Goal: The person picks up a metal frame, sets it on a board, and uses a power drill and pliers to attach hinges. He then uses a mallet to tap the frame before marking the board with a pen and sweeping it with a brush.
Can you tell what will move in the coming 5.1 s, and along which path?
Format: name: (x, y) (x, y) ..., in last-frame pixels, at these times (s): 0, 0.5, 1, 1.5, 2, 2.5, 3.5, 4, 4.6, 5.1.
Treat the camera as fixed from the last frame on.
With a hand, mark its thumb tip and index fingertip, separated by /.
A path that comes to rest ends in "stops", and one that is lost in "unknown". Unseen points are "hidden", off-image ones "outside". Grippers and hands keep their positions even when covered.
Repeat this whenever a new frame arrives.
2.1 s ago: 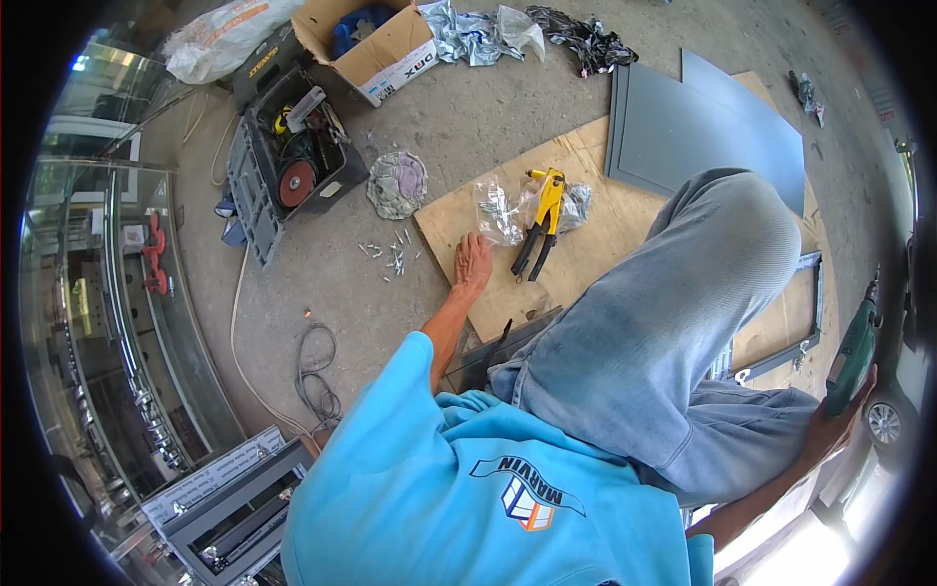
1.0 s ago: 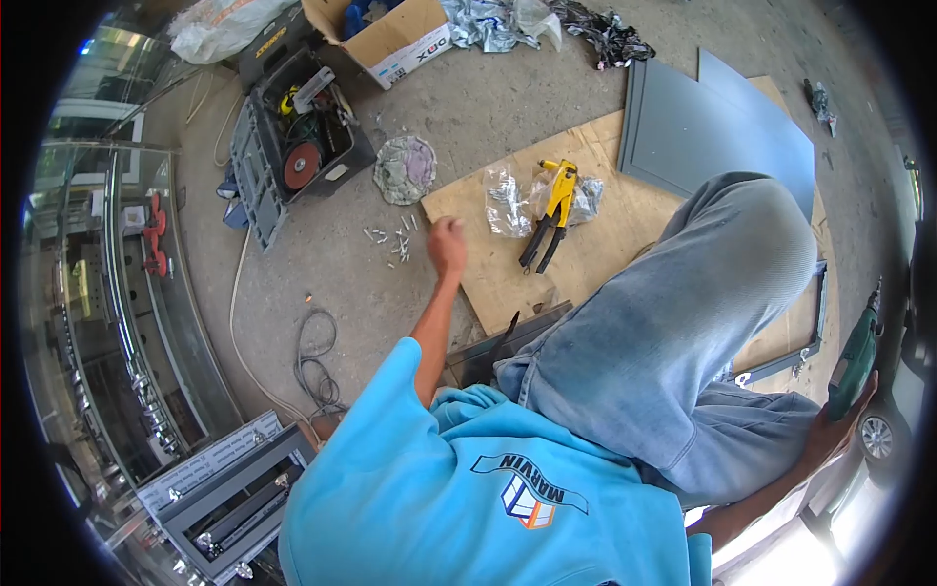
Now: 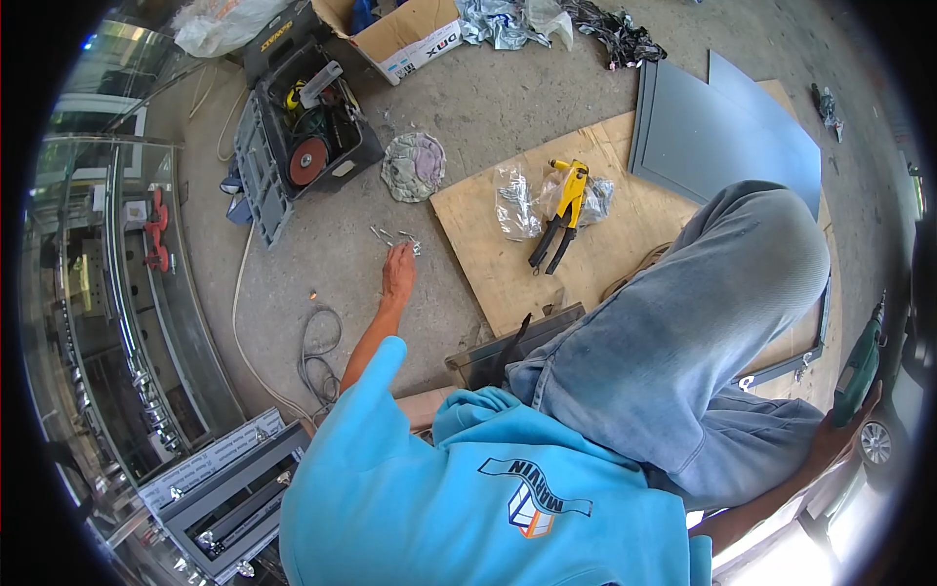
left hand: (411, 256)/(410, 242) (404, 251)/(406, 245) (424, 166)/(425, 157) (400, 154)/(398, 152) (434, 238)/(429, 229) (464, 241)/(458, 238) (447, 245)/(445, 234) (423, 249)/(421, 242) stops

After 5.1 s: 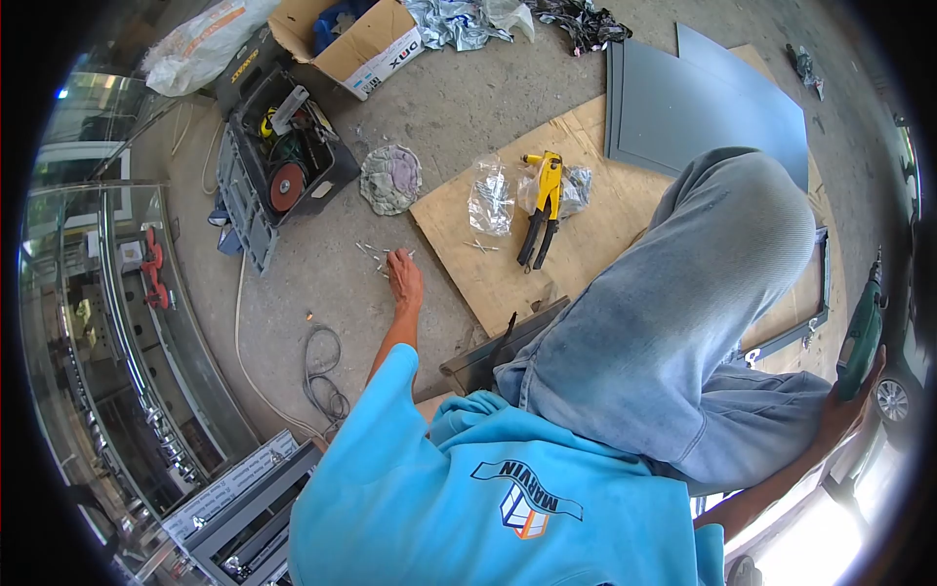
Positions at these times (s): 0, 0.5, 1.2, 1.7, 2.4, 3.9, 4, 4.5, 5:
left hand: (408, 263)/(404, 254) (451, 243)/(450, 234) (488, 251)/(464, 220) (413, 262)/(392, 249) (410, 283)/(407, 277) stops

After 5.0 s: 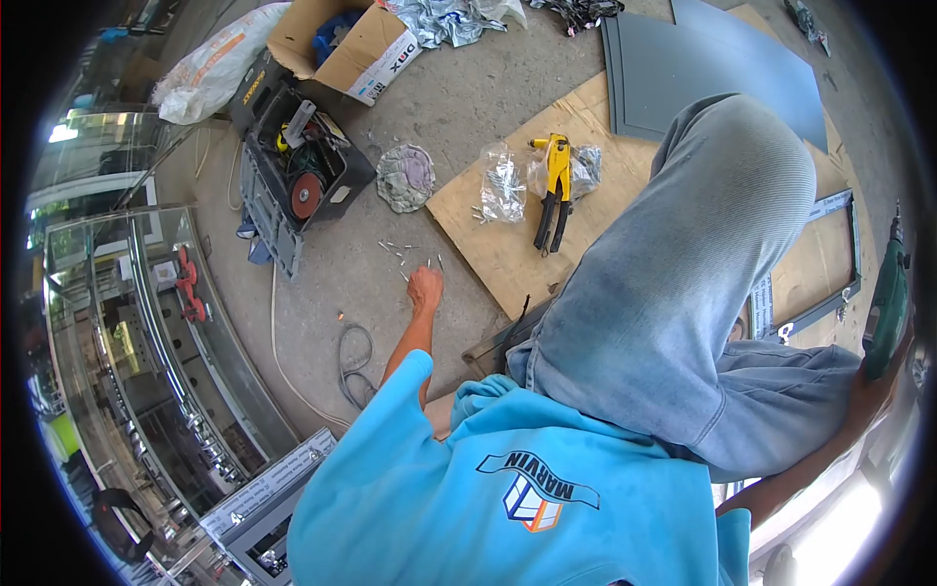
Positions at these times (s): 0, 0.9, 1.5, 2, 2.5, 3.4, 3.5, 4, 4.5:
left hand: (433, 271)/(428, 276) (440, 266)/(432, 268) (445, 265)/(436, 263) (464, 240)/(457, 242) (403, 279)/(396, 284) (403, 269)/(395, 265) (405, 269)/(397, 266) (429, 252)/(414, 247) (398, 251)/(394, 260)

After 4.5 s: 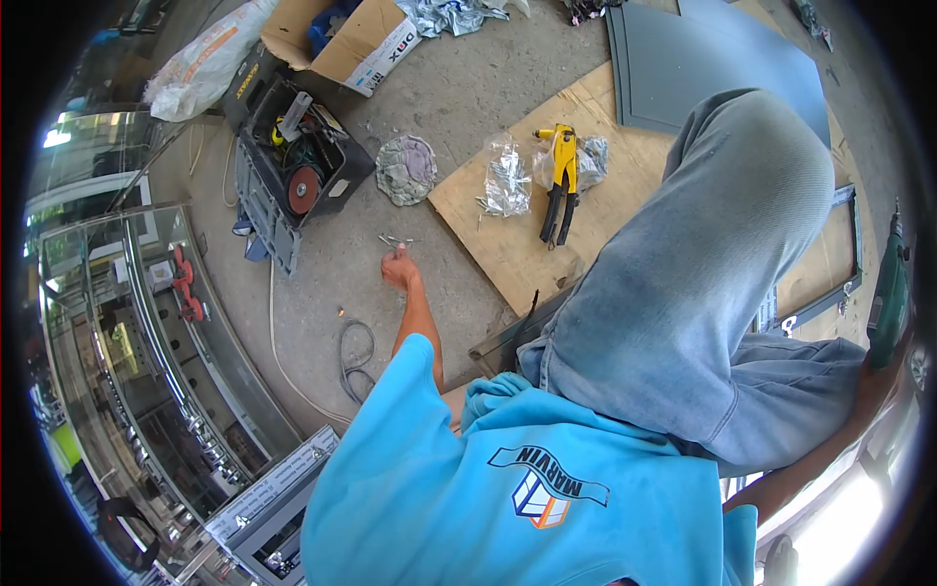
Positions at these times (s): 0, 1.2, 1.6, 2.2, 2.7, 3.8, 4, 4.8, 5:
green power drill: (890, 296) (896, 317) (892, 310) (887, 286) (886, 295) (888, 300) (887, 298) (888, 310) (889, 291)
black plastic toolbox: (303, 161) (303, 161) (303, 161) (303, 161) (303, 161) (303, 161) (300, 166) (335, 224) (355, 247)
bunch of silver rivets: (395, 243) hidden (469, 215) (478, 211) stops
left hand: (399, 245)/(395, 254) (444, 231)/(433, 230) (461, 218)/(455, 219) (395, 235)/(385, 237) (398, 239)/(394, 242) (363, 168)/(340, 167) (353, 169)/(332, 171) (401, 289)/(386, 296) (406, 317)/(400, 325)

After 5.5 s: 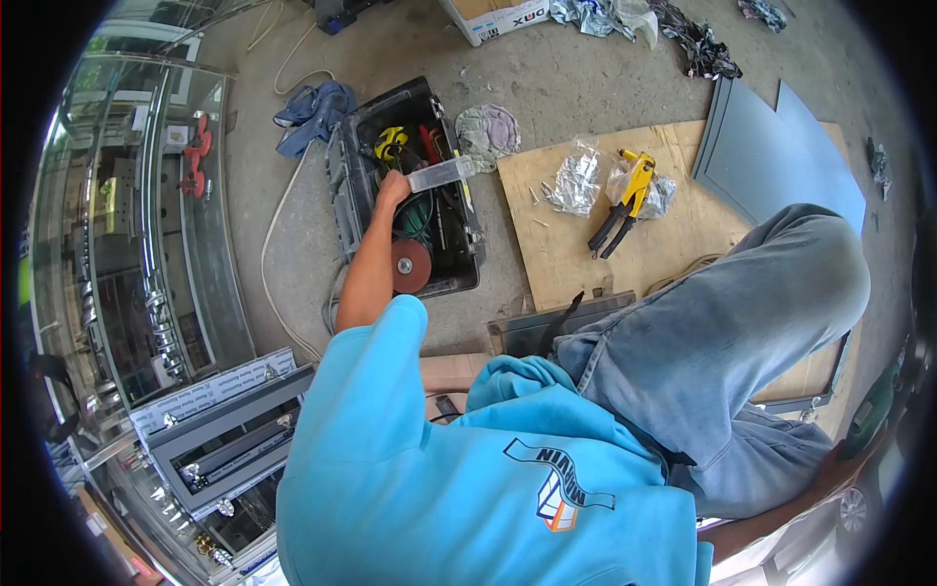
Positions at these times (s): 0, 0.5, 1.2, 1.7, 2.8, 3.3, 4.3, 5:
green power drill: (870, 413) (869, 410) (868, 402) (864, 413) (841, 471) (812, 508) (832, 518) (836, 498)
red-handled pliers: (430, 144) (430, 144) (430, 144) hidden (727, 189) (689, 240) (897, 404) (887, 391)
left hand: (415, 177)/(406, 188) (404, 167)/(374, 168) (385, 154)/(388, 151) (394, 163)/(404, 162) (742, 231)/(742, 234) (692, 249)/(671, 235) (895, 418)/(887, 422) (884, 394)/(880, 400)
right hand: (852, 444)/(886, 428) (851, 444)/(884, 425) (852, 438)/(884, 417) (845, 451)/(880, 433) (804, 511)/(848, 496) (781, 528)/(817, 527) (801, 519)/(829, 546) (807, 510)/(836, 522)

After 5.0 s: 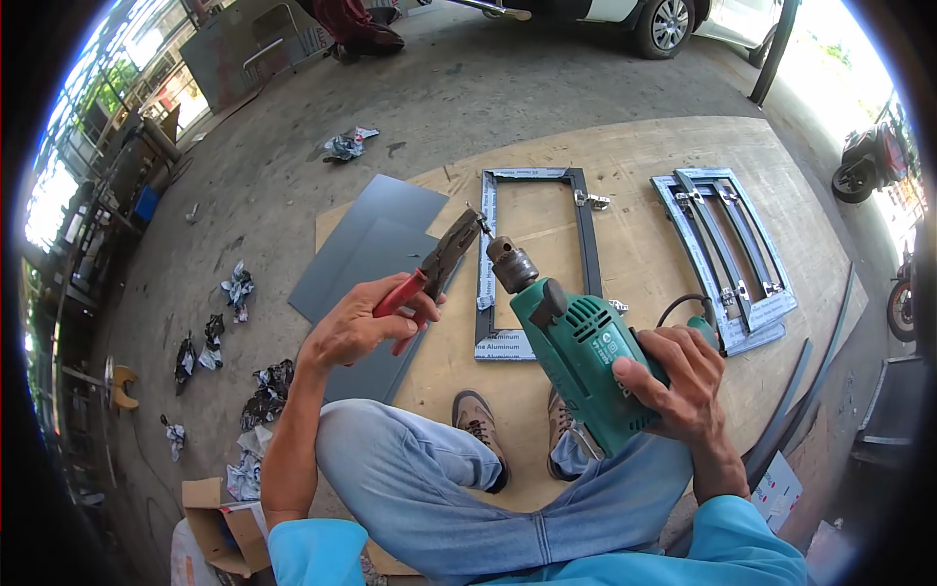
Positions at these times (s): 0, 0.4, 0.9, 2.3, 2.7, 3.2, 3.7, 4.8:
green power drill: (583, 353) (584, 355) (586, 355) (585, 317) (584, 314) (585, 269) (624, 232) (638, 245)
red-handled pliers: (429, 272) (431, 271) (445, 280) (420, 240) (402, 237) (392, 240) (228, 258) (332, 531)
left hand: (407, 332)/(429, 312) (422, 326)/(426, 314) (463, 334)/(451, 307) (421, 316)/(445, 273) (408, 324)/(429, 270) (395, 324)/(414, 273) (261, 271)/(242, 232) (338, 535)/(335, 533)
right hand: (619, 384)/(611, 367) (620, 383)/(614, 373) (620, 387)/(611, 372) (608, 392)/(644, 310) (609, 424)/(641, 286) (612, 360)/(629, 238) (634, 328)/(615, 249) (661, 315)/(662, 266)

